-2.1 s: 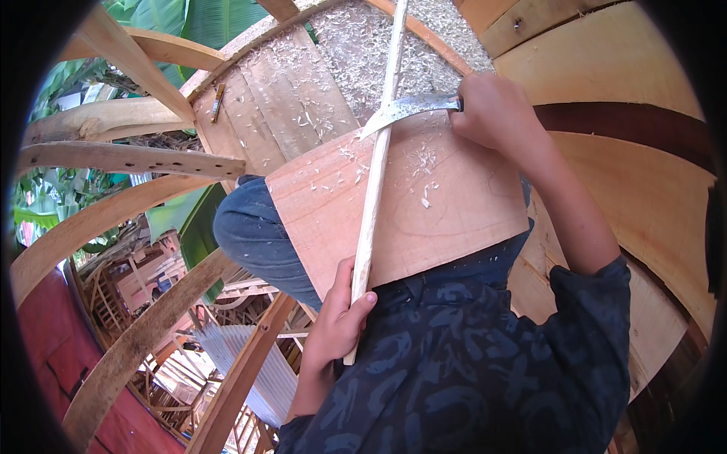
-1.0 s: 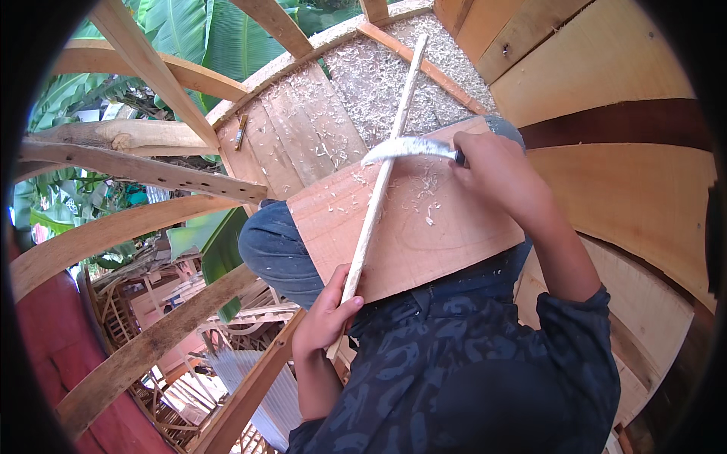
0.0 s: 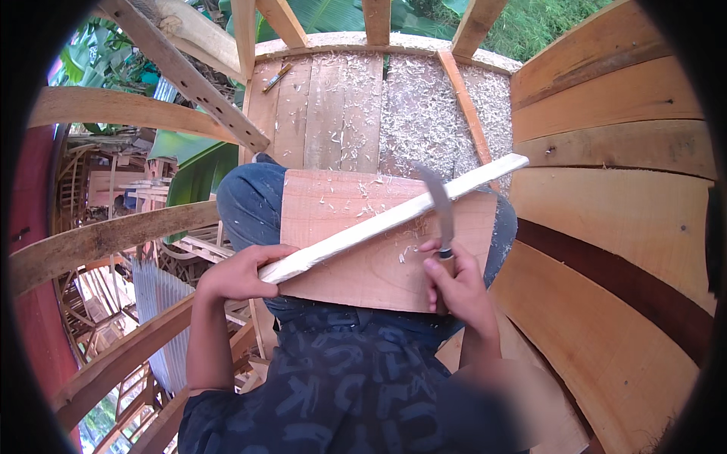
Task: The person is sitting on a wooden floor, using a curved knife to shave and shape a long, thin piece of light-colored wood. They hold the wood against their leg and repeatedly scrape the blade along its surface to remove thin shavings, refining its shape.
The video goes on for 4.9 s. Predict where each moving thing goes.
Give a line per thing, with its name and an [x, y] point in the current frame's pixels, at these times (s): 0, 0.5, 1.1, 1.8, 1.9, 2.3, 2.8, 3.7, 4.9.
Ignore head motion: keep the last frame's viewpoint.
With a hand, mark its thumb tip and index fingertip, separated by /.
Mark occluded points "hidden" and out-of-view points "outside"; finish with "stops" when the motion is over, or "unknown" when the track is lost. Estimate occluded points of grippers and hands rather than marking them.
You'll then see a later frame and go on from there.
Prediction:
curved knife with dark handle: [444, 219] [427, 236] [432, 239] [417, 246] [426, 230] [392, 251] [399, 244] [428, 237] [412, 234]
long pale wooden stick: [392, 218] [393, 215] [392, 216] [379, 214] [378, 212] [376, 216] [376, 213] [384, 213] [385, 207]
right hand: [423, 263]/[419, 251] [423, 278]/[412, 265] [429, 277]/[422, 262] [421, 289]/[411, 274] [425, 275]/[416, 259] [405, 291]/[394, 276] [416, 277]/[402, 265] [438, 272]/[431, 255] [426, 268]/[421, 253]

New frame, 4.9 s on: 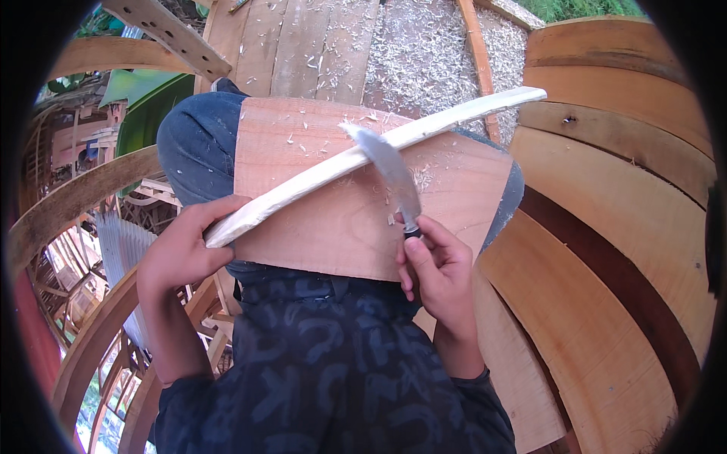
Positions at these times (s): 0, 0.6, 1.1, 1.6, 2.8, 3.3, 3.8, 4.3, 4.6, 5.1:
curved knife with dark handle: [403, 188] [429, 175] [431, 167] [432, 172] [435, 167] [435, 159] [421, 165] [390, 176] [393, 176] [507, 155]
long pale wooden stick: [369, 151] [366, 153] [367, 151] [368, 152] [350, 157] [351, 155] [353, 156] [352, 151] [349, 156] [351, 158]
left hand: [221, 256]/[249, 209] [219, 257]/[249, 212] [220, 255]/[248, 211] [220, 255]/[249, 211] [223, 270]/[252, 229] [223, 268]/[253, 225] [224, 268]/[254, 229] [231, 265]/[253, 221] [227, 267]/[249, 222] [224, 272]/[253, 231]
right hand: [418, 234]/[412, 212] [425, 230]/[420, 208] [421, 224]/[417, 204] [425, 229]/[422, 209] [420, 230]/[429, 202] [413, 232]/[422, 202] [454, 201]/[459, 181] [414, 227]/[419, 203] [415, 223]/[423, 197] [475, 204]/[490, 186]

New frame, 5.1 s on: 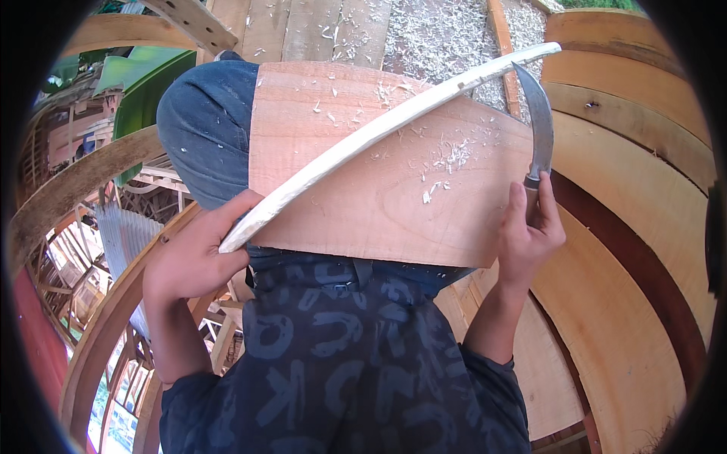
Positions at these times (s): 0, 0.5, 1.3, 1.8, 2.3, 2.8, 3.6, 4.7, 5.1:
curved knife with dark handle: [542, 134] [494, 126] [482, 123] [519, 130] [422, 145] [441, 142] [423, 179] [423, 147] [451, 162]
long pale wooden stick: [381, 127] [383, 122] [386, 117] [385, 123] [384, 122] [384, 122] [403, 138] [391, 158] [395, 160]
left hand: [238, 255]/[269, 208] [234, 257]/[264, 209] [234, 252]/[260, 209] [225, 255]/[255, 211] [233, 252]/[262, 207] [231, 253]/[260, 207] [323, 256]/[312, 228] [327, 254]/[327, 247] [326, 258]/[324, 243]
right hand: [509, 182]/[523, 164] [471, 190]/[480, 165] [478, 184]/[493, 162] [483, 191]/[491, 169] [437, 208]/[451, 179] [453, 201]/[464, 174] [441, 218]/[455, 204] [455, 177]/[470, 189] [467, 186]/[484, 202]

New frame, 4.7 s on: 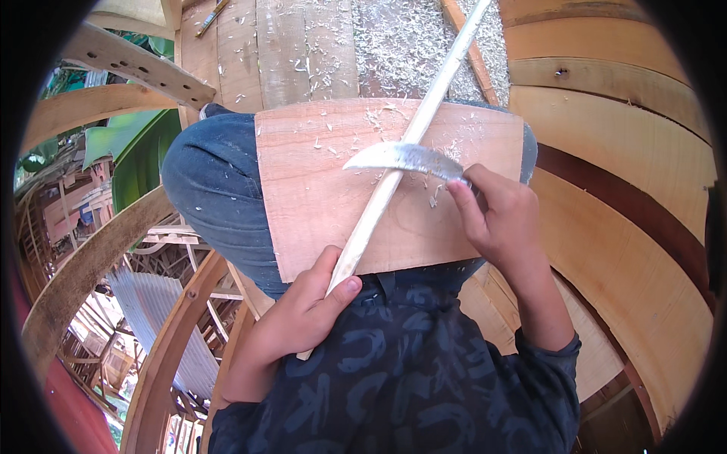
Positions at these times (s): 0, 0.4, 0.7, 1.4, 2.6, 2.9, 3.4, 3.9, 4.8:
curved knife with dark handle: [419, 160] [447, 168] [433, 173] [441, 193] [418, 205] [508, 127] [420, 194] [411, 199] [448, 174]
left hand: [357, 278]/[353, 271] [356, 281]/[349, 268] [365, 284]/[349, 266] [361, 272]/[322, 246] [365, 265]/[330, 237] [361, 270]/[327, 239] [368, 270]/[336, 241] [362, 279]/[337, 248] [369, 288]/[338, 243]
right hand: [454, 181]/[470, 188] [467, 187]/[485, 196] [451, 194]/[479, 207] [453, 217]/[472, 217] [424, 216]/[469, 220] [503, 152]/[528, 186] [433, 199]/[476, 206] [427, 215]/[474, 222] [464, 210]/[481, 210]

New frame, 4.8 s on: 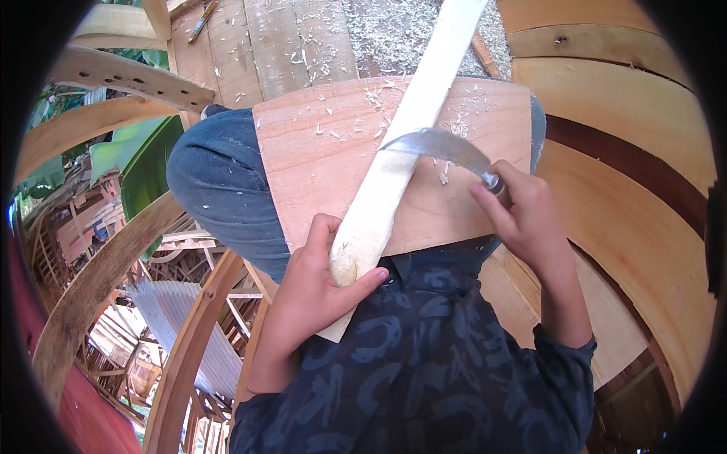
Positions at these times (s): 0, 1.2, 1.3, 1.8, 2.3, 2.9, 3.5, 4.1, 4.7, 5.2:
curved knife with dark handle: [456, 149] [478, 96] [477, 92] [501, 63] [485, 96] [458, 143] [504, 100] [527, 55] [455, 73] [534, 15]
long pale wooden stick: [399, 157] [398, 161] [398, 156] [425, 167] [407, 156] [402, 161] [403, 153] [404, 149] [407, 149] [412, 151]
left hand: [385, 272]/[350, 228] [387, 290]/[367, 229] [390, 287]/[367, 229] [397, 296]/[375, 237] [390, 284]/[373, 222] [386, 281]/[360, 227] [379, 268]/[352, 229] [377, 259]/[356, 231] [381, 257]/[363, 218] [374, 260]/[359, 223]
right hand: [476, 185]/[494, 183] [508, 123]/[513, 122] [512, 111]/[518, 109] [528, 101]/[538, 111] [521, 116]/[529, 120] [504, 154]/[510, 156] [530, 136]/[538, 141] [545, 101]/[550, 109] [505, 96]/[514, 96] [550, 52]/[559, 60]

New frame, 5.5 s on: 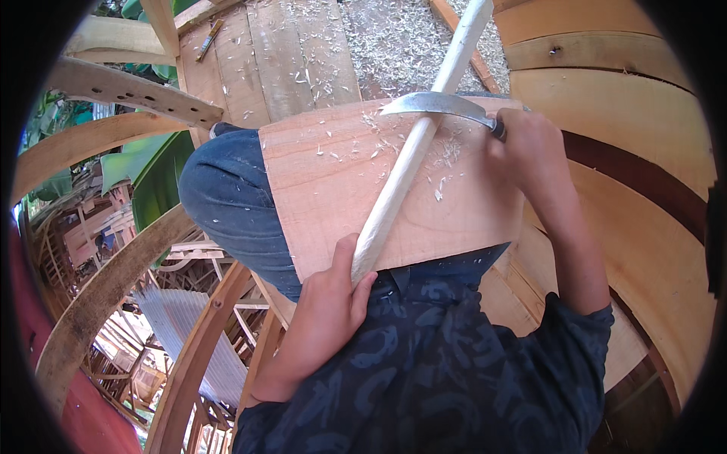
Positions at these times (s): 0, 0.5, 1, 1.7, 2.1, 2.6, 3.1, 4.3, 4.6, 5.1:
curved knife with dark handle: [453, 104] [537, 17] [476, 52] [475, 41] [512, 20] [457, 68] [449, 84] [484, 45] [492, 42] [445, 95]
long pale wooden stick: [408, 162] [414, 148] [411, 146] [412, 139] [412, 132] [406, 129] [408, 131] [424, 126] [429, 124] [425, 134]
left hand: [370, 277]/[357, 240] [369, 277]/[354, 240] [365, 276]/[352, 239] [366, 269]/[353, 237] [368, 270]/[352, 235] [358, 271]/[342, 234] [359, 270]/[344, 232] [369, 265]/[354, 228] [370, 264]/[355, 227] [366, 270]/[352, 234]
right hand: [501, 114]/[512, 121] [560, 55]/[565, 62] [509, 77]/[519, 81] [499, 73]/[507, 78] [533, 59]/[538, 68] [500, 88]/[508, 93] [502, 108]/[504, 109] [524, 79]/[528, 84] [527, 80]/[529, 86] [510, 97]/[513, 103]

